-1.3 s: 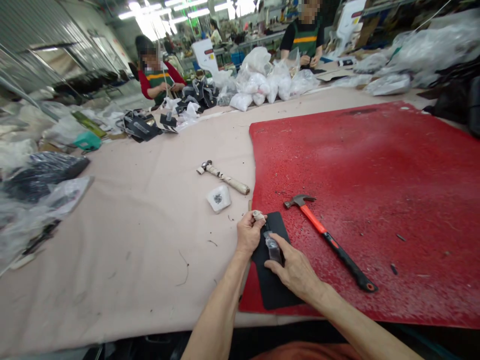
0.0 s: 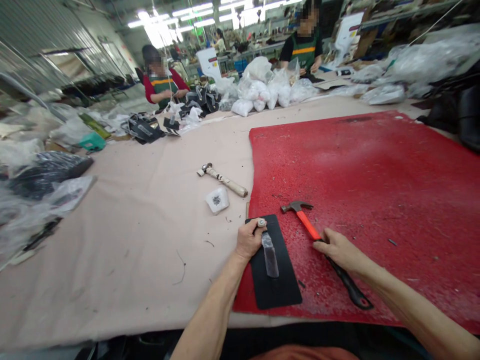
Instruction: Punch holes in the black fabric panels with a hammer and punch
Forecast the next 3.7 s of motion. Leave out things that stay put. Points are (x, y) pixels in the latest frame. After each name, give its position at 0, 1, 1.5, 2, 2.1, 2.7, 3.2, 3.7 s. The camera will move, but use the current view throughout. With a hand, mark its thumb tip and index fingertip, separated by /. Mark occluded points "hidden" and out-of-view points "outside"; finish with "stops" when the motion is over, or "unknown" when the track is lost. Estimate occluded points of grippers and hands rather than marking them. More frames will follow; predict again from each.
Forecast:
claw hammer with orange and black handle: (317, 238) (306, 233) (314, 228) stops
white-wrapped hole punch: (262, 224) (264, 225) (262, 224) (228, 220) (214, 220) (244, 223) (254, 223) (256, 224)
black panel with wrapped handle: (272, 262) (272, 262) (268, 252) (265, 243) (257, 243) (272, 265) stops
left hand: (263, 227)/(267, 223) (264, 228)/(268, 226) (263, 228)/(270, 228) (231, 215)/(232, 216) (220, 219)/(221, 218) (250, 224)/(249, 222) (260, 226)/(258, 220) (260, 226)/(259, 223)
right hand: (316, 243)/(321, 246) (305, 236)/(315, 243) unknown

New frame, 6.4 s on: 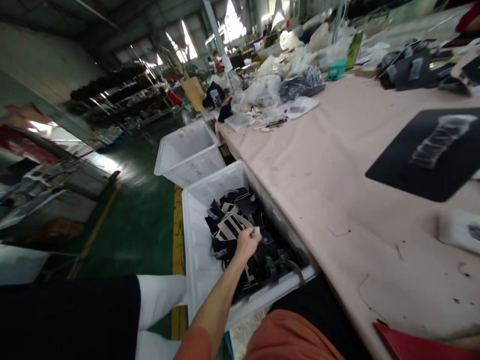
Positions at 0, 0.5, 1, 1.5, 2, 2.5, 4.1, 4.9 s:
white-wrapped hole punch: (257, 233) (232, 244) (252, 208) outside outside outside outside outside
black panel with wrapped handle: hidden (249, 251) (267, 225) outside outside outside outside outside
left hand: (260, 236)/(260, 235) (231, 248)/(231, 246) (259, 213)/(257, 213) outside outside outside outside outside

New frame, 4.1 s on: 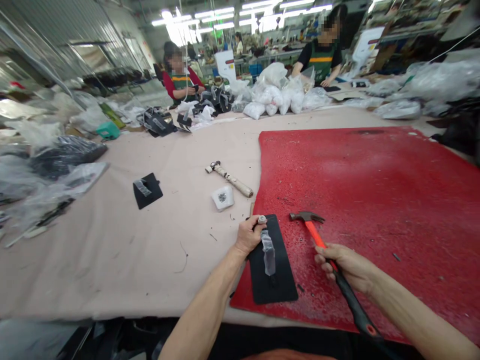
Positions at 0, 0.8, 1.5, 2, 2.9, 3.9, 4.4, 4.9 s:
claw hammer with orange and black handle: (323, 249) (300, 237) (318, 238) (318, 238) (318, 238) (318, 237) (319, 211) (301, 225)
white-wrapped hole punch: (262, 221) (262, 223) (262, 223) (206, 210) (255, 219) (260, 221) stops
black panel with wrapped handle: (271, 259) (271, 259) (270, 261) (255, 235) (272, 257) stops
left hand: (263, 225)/(266, 222) (263, 226)/(267, 224) (263, 222)/(264, 220) (214, 208)/(212, 208) (260, 221)/(258, 218) (262, 224)/(265, 220) stops
right hand: (317, 247)/(321, 253) (302, 229)/(309, 238) (269, 254)/(258, 253) (274, 229)/(273, 226) (260, 245)/(265, 237) (306, 238)/(312, 234) (309, 222)/(315, 233) (310, 224)/(318, 236)

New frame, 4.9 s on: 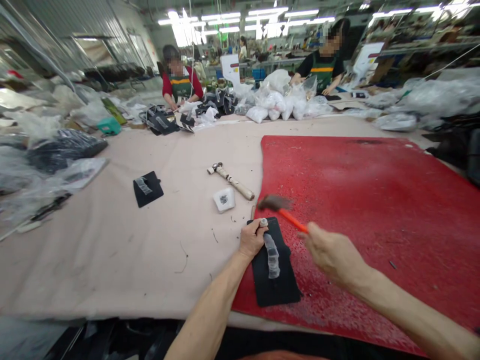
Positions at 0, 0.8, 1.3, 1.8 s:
claw hammer with orange and black handle: (305, 229) (315, 245) hidden hidden
white-wrapped hole punch: (263, 224) (261, 224) (180, 279) outside
black panel with wrapped handle: (274, 262) (272, 266) (223, 223) (125, 204)
left hand: (264, 226)/(268, 223) (263, 222)/(263, 221) (188, 278)/(188, 277) outside
right hand: (314, 228)/(321, 240) (271, 247)/(261, 247) (218, 191)/(210, 189) (175, 247)/(182, 237)

